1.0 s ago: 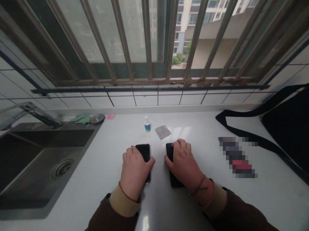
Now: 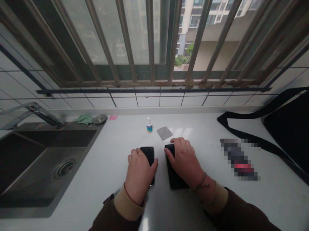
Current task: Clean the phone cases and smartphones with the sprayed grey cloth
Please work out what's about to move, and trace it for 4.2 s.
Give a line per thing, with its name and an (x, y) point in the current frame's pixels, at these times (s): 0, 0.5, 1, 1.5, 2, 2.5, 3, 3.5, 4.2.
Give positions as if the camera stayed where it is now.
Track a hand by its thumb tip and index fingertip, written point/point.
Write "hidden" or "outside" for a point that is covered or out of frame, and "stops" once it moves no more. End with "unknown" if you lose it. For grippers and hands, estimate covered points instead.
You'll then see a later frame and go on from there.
grey cloth: (165, 133) (163, 132) (173, 126) (167, 136) stops
left hand: (154, 158)/(141, 152) (154, 153)/(140, 149) (151, 134)/(143, 127) (152, 132)/(150, 132) (138, 149)/(142, 142) (133, 147)/(131, 144) (133, 148)/(131, 143) (130, 148)/(128, 144) (131, 146)/(128, 143)
right hand: (167, 149)/(170, 144) (164, 136)/(164, 137) (176, 127)/(177, 128) (169, 138)/(169, 138) (176, 153)/(173, 155) (181, 148)/(177, 149) (183, 144)/(179, 144) (183, 144)/(180, 144) (183, 145)/(181, 147)

